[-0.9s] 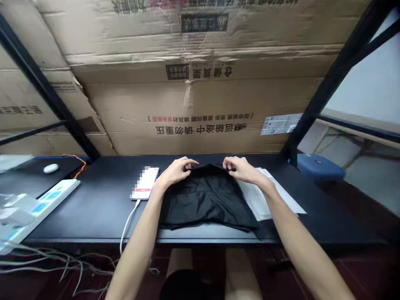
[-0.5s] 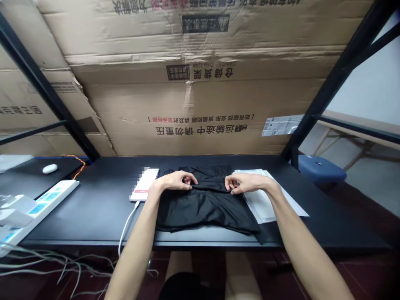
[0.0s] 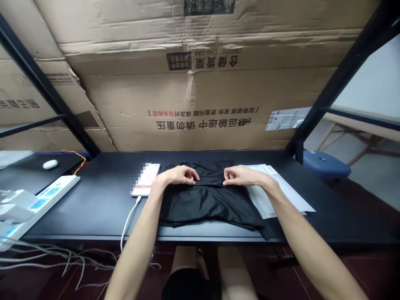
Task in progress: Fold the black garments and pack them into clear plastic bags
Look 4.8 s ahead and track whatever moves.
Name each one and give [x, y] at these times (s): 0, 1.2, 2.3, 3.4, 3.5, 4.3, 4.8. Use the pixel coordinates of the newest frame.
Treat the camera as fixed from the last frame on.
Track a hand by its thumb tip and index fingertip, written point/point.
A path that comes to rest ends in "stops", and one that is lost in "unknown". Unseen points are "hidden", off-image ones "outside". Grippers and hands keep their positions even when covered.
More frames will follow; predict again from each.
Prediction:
black garment: [209, 203] [210, 202] [204, 196] [195, 182] [195, 183] [210, 184] [214, 186]
left hand: [195, 185]/[198, 182] [196, 185]/[198, 182] [162, 200]/[165, 198] [167, 177]/[169, 175] [166, 190]/[168, 186] [171, 186]/[171, 175] [208, 199]/[215, 193]
right hand: [223, 184]/[230, 183] [212, 184]/[215, 184] [247, 200]/[244, 200] [212, 180]/[209, 169] [192, 190]/[194, 171] [176, 200]/[185, 180] [217, 204]/[218, 182]

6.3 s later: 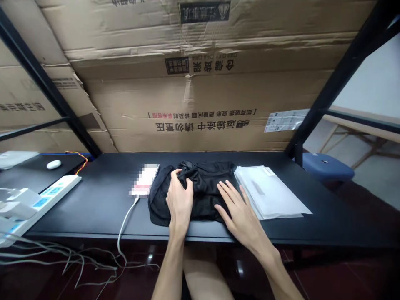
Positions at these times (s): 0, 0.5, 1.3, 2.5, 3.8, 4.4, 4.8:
black garment: [205, 181] [216, 180] [214, 189] [212, 193] [213, 192] [213, 186] [217, 182]
frosted plastic bag: [271, 192] [271, 192] [271, 188] [208, 169] [208, 171] [206, 165] [201, 153]
left hand: [185, 179]/[181, 171] [208, 193]/[214, 170] [204, 200]/[217, 186] [203, 177]/[207, 167] [202, 179]/[207, 176] [202, 177]/[207, 171] [193, 171]/[200, 157]
right hand: [217, 205]/[215, 184] [218, 206]/[215, 189] [242, 190]/[240, 183] [219, 168]/[215, 168] [209, 204]/[214, 210] [208, 174]/[205, 173] [219, 175]/[215, 172]

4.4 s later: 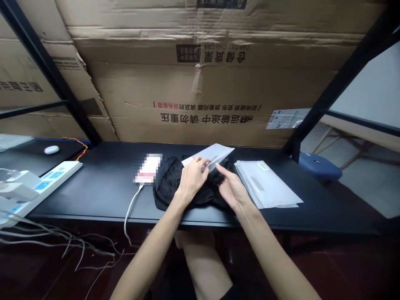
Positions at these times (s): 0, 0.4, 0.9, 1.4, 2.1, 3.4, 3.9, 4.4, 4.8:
black garment: [219, 175] [222, 171] [236, 179] [221, 187] [224, 177] [212, 187] hidden hidden hidden
frosted plastic bag: [211, 156] [209, 143] [200, 167] [202, 165] [203, 162] [206, 173] [205, 173] [205, 176] [209, 178]
left hand: [206, 167]/[212, 162] [199, 160]/[206, 147] [205, 180]/[209, 173] [203, 174]/[207, 180] [209, 176]/[213, 167] [195, 193]/[203, 186] [197, 194]/[199, 198] [194, 198]/[196, 203] [193, 199]/[192, 202]
right hand: [215, 163]/[211, 163] [226, 165]/[220, 162] [237, 170]/[235, 169] [216, 179]/[214, 174] [224, 167]/[226, 167] [225, 182]/[222, 178] [204, 198]/[197, 197] [221, 185]/[219, 189] [239, 178]/[238, 181]

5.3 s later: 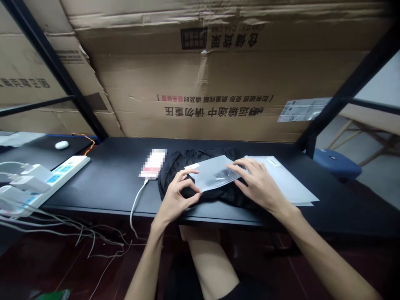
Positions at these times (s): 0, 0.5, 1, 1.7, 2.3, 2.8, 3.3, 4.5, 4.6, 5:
frosted plastic bag: [214, 172] [218, 162] [260, 130] [254, 146] [260, 147] stops
black garment: [212, 193] [212, 193] [212, 193] [212, 193] [221, 180] [217, 176] [219, 177] [213, 179] stops
left hand: [200, 192]/[200, 195] [199, 184]/[198, 164] [204, 190]/[212, 182] [213, 170]/[214, 161] [198, 153]/[200, 149] [196, 154]/[200, 151] [190, 164]/[203, 164] [189, 191]/[189, 186] [178, 192]/[180, 185] [176, 196]/[179, 190]
right hand: [237, 177]/[227, 167] [235, 163]/[219, 153] [272, 136]/[264, 127] [253, 154]/[253, 146] [232, 152]/[229, 150] [237, 155]/[229, 152] [246, 172]/[240, 168] [234, 206]/[236, 196] unknown

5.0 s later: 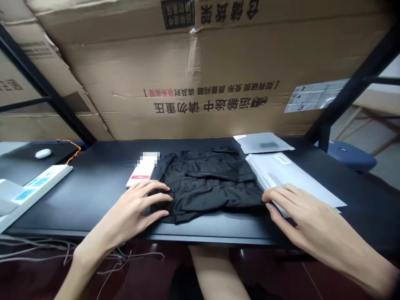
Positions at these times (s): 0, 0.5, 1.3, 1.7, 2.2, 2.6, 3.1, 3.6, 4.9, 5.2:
black garment: [211, 187] [213, 182] [207, 171] [218, 175] [219, 173] [227, 173] [226, 174] [212, 173] [227, 175] [225, 178]
left hand: [167, 211]/[172, 201] [159, 188]/[163, 185] [169, 155]/[169, 158] [169, 177]/[170, 169] [169, 173]/[166, 166] [195, 170]/[197, 156] [216, 190]/[226, 183] [188, 166]/[190, 169] [213, 186]/[221, 163] [209, 188]/[222, 166]
right hand: [269, 206]/[263, 205] [269, 178]/[264, 178] [240, 153]/[240, 152] [174, 183]/[185, 160] [176, 185]/[190, 166] [194, 189]/[192, 167] [225, 188]/[230, 168] [224, 193]/[222, 168] [229, 190]/[223, 180] [230, 189]/[224, 177]

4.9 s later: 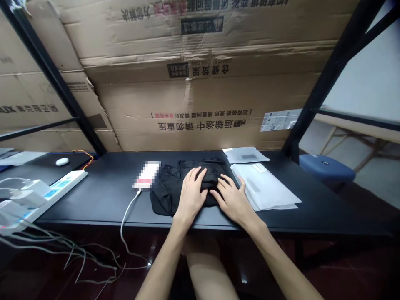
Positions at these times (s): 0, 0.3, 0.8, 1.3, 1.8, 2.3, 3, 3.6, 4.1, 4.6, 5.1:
black garment: [211, 178] [210, 180] [206, 179] [207, 181] [207, 181] [200, 184] [203, 183] [211, 170] [213, 166] [215, 166] [212, 175]
frosted plastic bag: [264, 186] [264, 186] [264, 186] [259, 181] [224, 173] [200, 155] [194, 168] [196, 159] [198, 155] [189, 163] [192, 161]
left hand: [202, 187]/[207, 169] [198, 189]/[209, 171] [201, 191]/[210, 175] [201, 192]/[209, 176] [212, 175]/[215, 165] [189, 155]/[197, 152] [194, 175]/[201, 171] [198, 172]/[203, 160] [197, 165]/[202, 155] [198, 167]/[200, 161] [195, 163]/[195, 157]
right hand: [213, 190]/[210, 183] [214, 190]/[211, 181] [252, 184]/[254, 181] [257, 183]/[255, 188] [237, 179]/[234, 180] [209, 187]/[205, 188] [202, 193]/[203, 194] [211, 158]/[209, 158] [206, 164]/[205, 160] [212, 159]/[209, 156] [205, 172]/[203, 170]

